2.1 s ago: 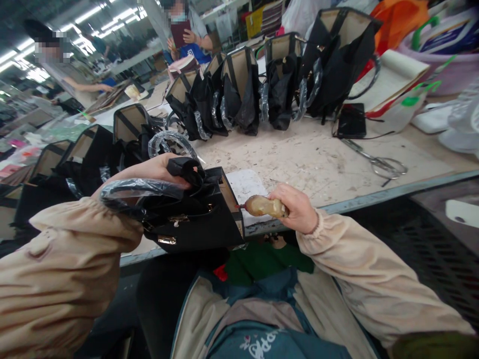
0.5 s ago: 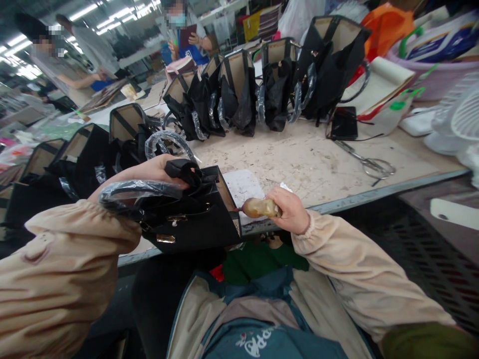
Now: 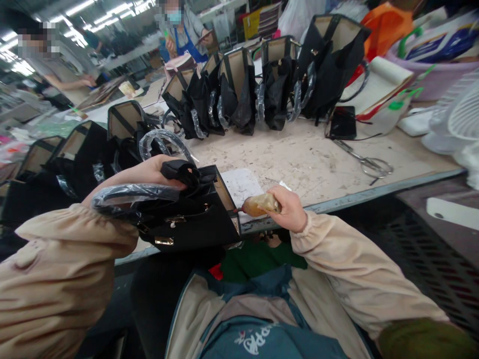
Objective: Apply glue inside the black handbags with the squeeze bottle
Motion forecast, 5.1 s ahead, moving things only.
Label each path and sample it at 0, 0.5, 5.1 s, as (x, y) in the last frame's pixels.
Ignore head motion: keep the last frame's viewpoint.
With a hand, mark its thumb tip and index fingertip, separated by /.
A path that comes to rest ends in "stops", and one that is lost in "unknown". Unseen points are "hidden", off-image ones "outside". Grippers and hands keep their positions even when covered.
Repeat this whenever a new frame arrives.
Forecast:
amber glue squeeze bottle with red nozzle: (260, 204) (259, 205) (253, 238)
left hand: (186, 188)/(191, 180) (186, 190)/(192, 181) (194, 251)/(199, 240)
right hand: (261, 206)/(266, 204) (257, 207)/(266, 203) (250, 232)/(238, 232)

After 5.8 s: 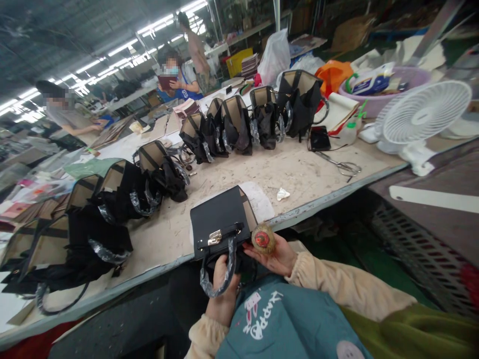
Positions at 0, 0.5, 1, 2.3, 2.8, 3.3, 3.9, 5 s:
black handbag with wrapped handles: (222, 225) (219, 225) (216, 225) (209, 226) (211, 229) (214, 231) stops
amber glue squeeze bottle with red nozzle: (263, 238) (296, 225) (290, 229) (275, 234) (277, 234) (275, 230) stops
left hand: (241, 268)/(236, 255) (219, 248)/(221, 250) (201, 245)/(211, 242) (197, 253)/(210, 242) unknown
right hand: (263, 228)/(253, 237) (299, 214)/(294, 211) (293, 226)/(292, 217) (279, 230)/(279, 226) (279, 230)/(281, 227) (278, 227)/(281, 224) (275, 223)/(279, 221) (273, 221)/(277, 223)

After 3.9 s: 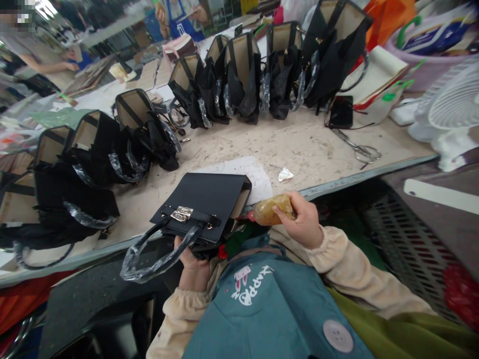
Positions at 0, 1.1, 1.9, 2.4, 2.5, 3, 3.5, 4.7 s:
black handbag with wrapped handles: (203, 208) (205, 208) (205, 207) (206, 206) (205, 206) (206, 206) (205, 205) (200, 197)
amber glue squeeze bottle with red nozzle: (272, 209) (269, 211) (275, 192) (277, 188) (277, 189) (272, 205) (276, 189) (278, 183)
left hand: (181, 230)/(190, 220) (183, 226)/(192, 217) (186, 225)/(192, 217) (187, 224)/(194, 214) (187, 223)/(194, 214) (187, 224)/(193, 217) (187, 223)/(191, 217) (184, 198)/(184, 193)
right hand: (274, 207)/(278, 205) (270, 204)/(274, 206) (278, 187)/(281, 188) (280, 184)/(283, 185) (280, 183)/(283, 185) (274, 197)/(280, 204) (279, 183)/(282, 185) (280, 177)/(284, 180)

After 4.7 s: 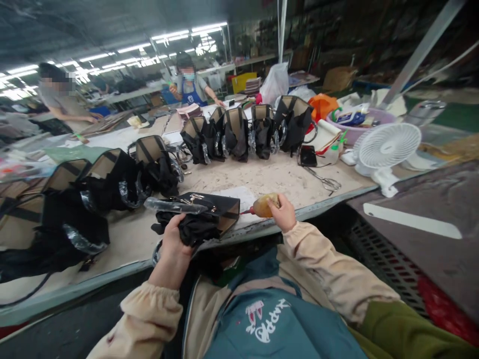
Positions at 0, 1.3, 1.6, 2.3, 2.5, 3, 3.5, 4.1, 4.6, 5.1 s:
black handbag with wrapped handles: (202, 215) hidden (227, 191) (233, 186) (235, 184) (234, 184) (233, 182) (234, 180) stops

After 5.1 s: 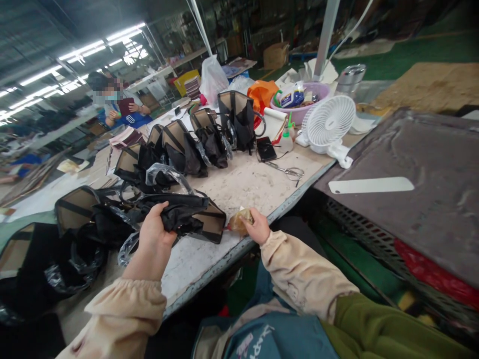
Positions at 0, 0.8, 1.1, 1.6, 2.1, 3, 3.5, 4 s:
right hand: (241, 217)/(244, 218) (244, 215)/(245, 212) (245, 217)/(243, 212) (244, 224)/(237, 222) (245, 226)/(235, 224) stops

